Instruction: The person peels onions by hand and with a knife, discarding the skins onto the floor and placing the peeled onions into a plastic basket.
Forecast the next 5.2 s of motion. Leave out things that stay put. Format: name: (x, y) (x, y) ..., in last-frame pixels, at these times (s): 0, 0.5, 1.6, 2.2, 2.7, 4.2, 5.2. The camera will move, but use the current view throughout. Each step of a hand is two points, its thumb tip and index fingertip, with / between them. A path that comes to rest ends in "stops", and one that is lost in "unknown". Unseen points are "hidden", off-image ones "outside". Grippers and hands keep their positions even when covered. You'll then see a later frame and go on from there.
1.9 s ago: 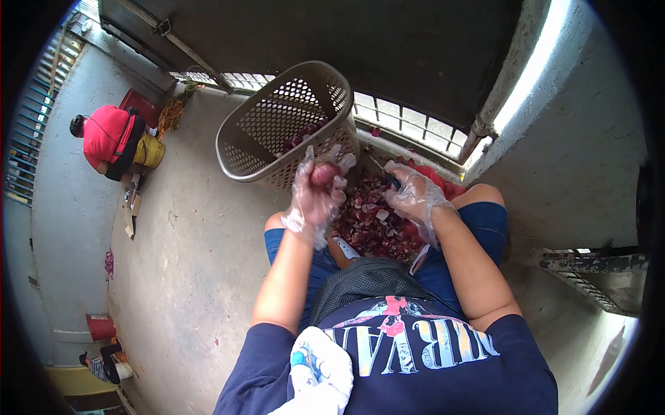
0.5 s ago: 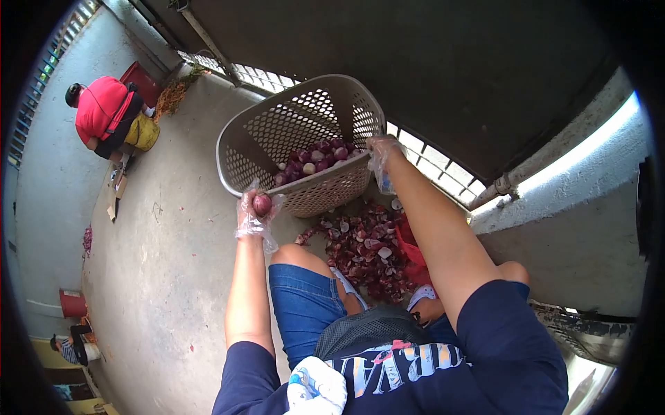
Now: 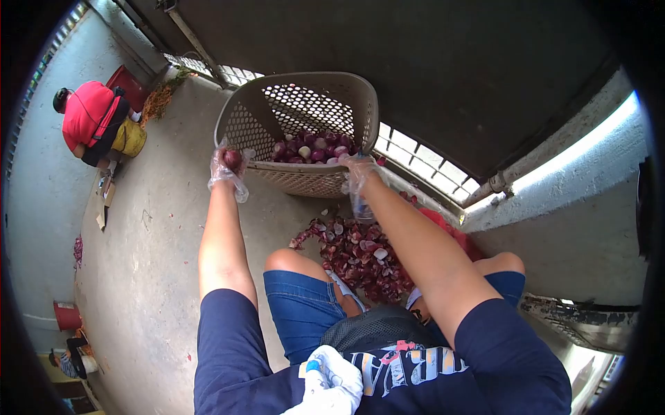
red onion: (232, 159) (331, 229) (394, 273) (389, 267) (391, 271) (390, 278) (394, 281)
blue-handled knife: (361, 202) (415, 241) (403, 301) (401, 294) (402, 293) (404, 305) (405, 302)
left hand: (224, 145)/(231, 148) (307, 208)/(336, 202) (376, 256)/(398, 252) (376, 245)/(394, 246) (372, 248)/(402, 255) (383, 256)/(393, 260) (390, 259)/(400, 260)
right hand: (337, 158)/(341, 163) (411, 255)/(404, 231) (406, 320)/(411, 274) (405, 314)/(409, 270) (406, 314)/(410, 271) (412, 321)/(413, 275) (411, 320)/(414, 273)

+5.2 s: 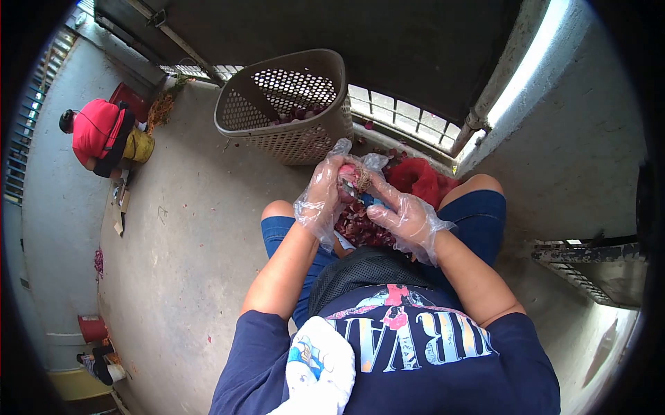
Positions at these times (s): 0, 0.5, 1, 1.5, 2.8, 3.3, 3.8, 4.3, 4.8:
blue-handled knife: (364, 197) (364, 191) (363, 185) (361, 179) (365, 205) (367, 205) (369, 192) (366, 199) (372, 197)
left hand: (341, 157)/(354, 161) (328, 159)/(358, 164) (332, 153)/(350, 157) (336, 162)/(350, 161) (336, 161)/(344, 166) (347, 162)/(355, 166) (339, 163)/(355, 166) (339, 149)/(374, 167) (338, 159)/(355, 165)
right hand: (370, 212)/(369, 172) (368, 207)/(366, 170) (366, 199)/(366, 166) (364, 192)/(366, 165) (369, 221)/(369, 182) (372, 219)/(368, 178) (368, 206)/(370, 173) stops

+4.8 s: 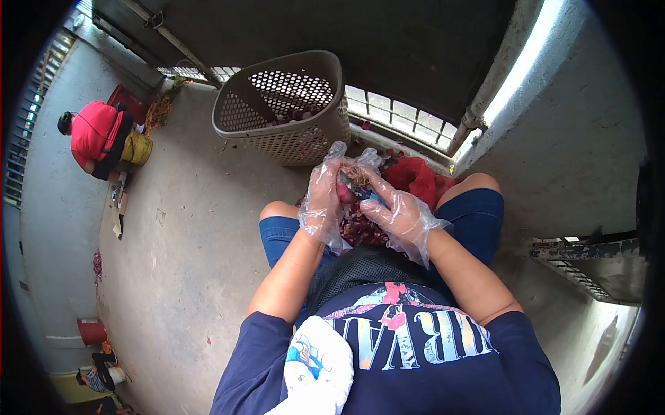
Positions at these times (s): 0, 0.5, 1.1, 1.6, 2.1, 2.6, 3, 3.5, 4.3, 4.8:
red onion: (349, 185) (347, 164) (334, 165) (341, 169) (340, 182) (343, 184) (348, 174) (337, 171) stops
blue-handled knife: (369, 195) (363, 163) (364, 176) (365, 188) (362, 196) (358, 196) (361, 185) (350, 178) (352, 172) (388, 161)
left hand: (335, 158)/(351, 164) (329, 159)/(345, 150) (310, 141)/(335, 143) (324, 141)/(349, 146) (332, 153)/(346, 162) (331, 154)/(348, 163) (334, 156)/(347, 160) (322, 151)/(342, 155) (315, 151)/(338, 151) (313, 150)/(333, 148)
right hand: (363, 207)/(363, 167) (360, 172)/(360, 154) (373, 173)/(367, 163) (370, 201)/(365, 158) (366, 210)/(356, 170) (362, 212)/(355, 172) (358, 198)/(357, 160) (348, 191)/(340, 155) (346, 186)/(346, 154) (377, 137)/(367, 137)

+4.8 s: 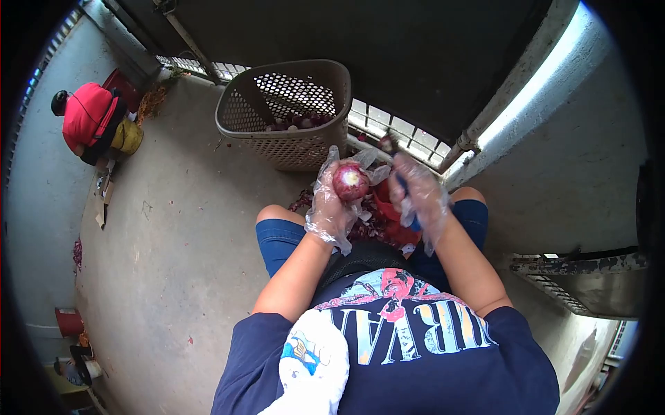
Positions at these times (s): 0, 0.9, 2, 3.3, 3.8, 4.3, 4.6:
blue-handled knife: (401, 181) (372, 201) (372, 196) (370, 191) stops
left hand: (330, 163)/(349, 163) (334, 154)/(354, 159) (336, 155)/(352, 156) (339, 157)/(354, 160) (339, 147)/(356, 153) (329, 154)/(351, 153) (335, 155)/(351, 156)
right hand: (396, 159)/(383, 156) (376, 212)/(377, 176) (370, 207)/(371, 167) (369, 204)/(368, 170) stops

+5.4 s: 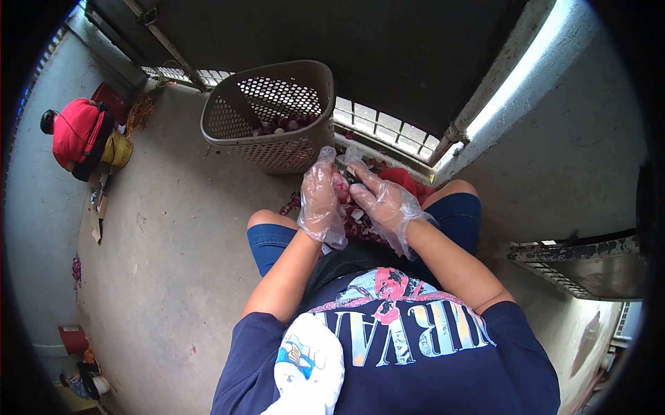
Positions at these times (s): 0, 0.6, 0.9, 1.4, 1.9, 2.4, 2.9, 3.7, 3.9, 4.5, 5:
blue-handled knife: (353, 179) (375, 171) (357, 187) (356, 185) (359, 190) (382, 176) (373, 179) (355, 196) (349, 200) (354, 201) (355, 195)
left hand: (325, 159)/(340, 168) (314, 157)/(330, 154) (313, 155)/(336, 155) (320, 161)/(341, 163) (329, 169)/(345, 171) (345, 195)/(340, 169) (338, 195)/(330, 164) (309, 162)/(339, 162) (310, 158)/(341, 162) (325, 161)/(347, 164) (328, 161)/(347, 166)
right hand: (353, 192)/(351, 164) (371, 181)/(376, 161) (356, 199)/(358, 163) (356, 198)/(352, 169) (362, 205)/(356, 177) (379, 185)/(375, 168) (372, 188)/(369, 171) (359, 206)/(358, 175) stops

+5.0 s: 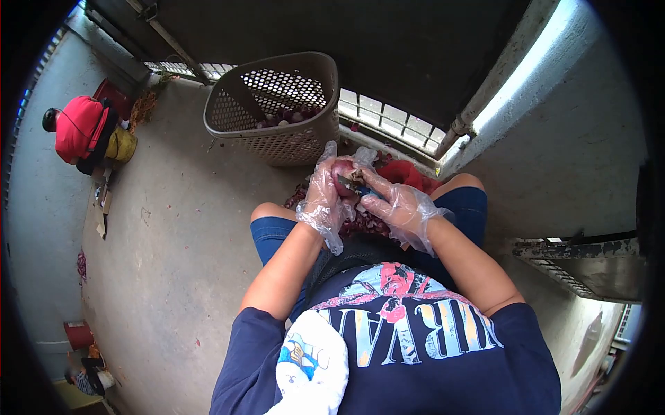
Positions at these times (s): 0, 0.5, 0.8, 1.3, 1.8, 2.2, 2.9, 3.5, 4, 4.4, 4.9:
red onion: (346, 175) (349, 179) (331, 184) (341, 166) (352, 174) (347, 170) (350, 174) (352, 179) stops
blue-handled knife: (359, 188) (372, 168) (425, 153) (381, 170) (386, 154) (383, 186) (370, 183) (377, 163) (382, 183) (375, 184) (375, 189)
left hand: (331, 153)/(351, 158) (338, 158)/(349, 159) (319, 162)/(332, 162) (319, 157)/(338, 149) (347, 182)/(353, 162) (346, 186)/(350, 159) (360, 190)/(351, 162) (356, 189)/(354, 164) (351, 185)/(347, 162) (355, 187)/(356, 167) (355, 184)/(353, 167)
right hand: (364, 203)/(362, 167) (362, 179)/(370, 171) (418, 149)/(417, 161) (368, 191)/(379, 156) (378, 166)/(380, 145) (387, 197)/(379, 166) (374, 196)/(367, 166) (380, 172)/(377, 156) (384, 195)/(372, 155) (380, 197)/(365, 168) (380, 203)/(364, 169)

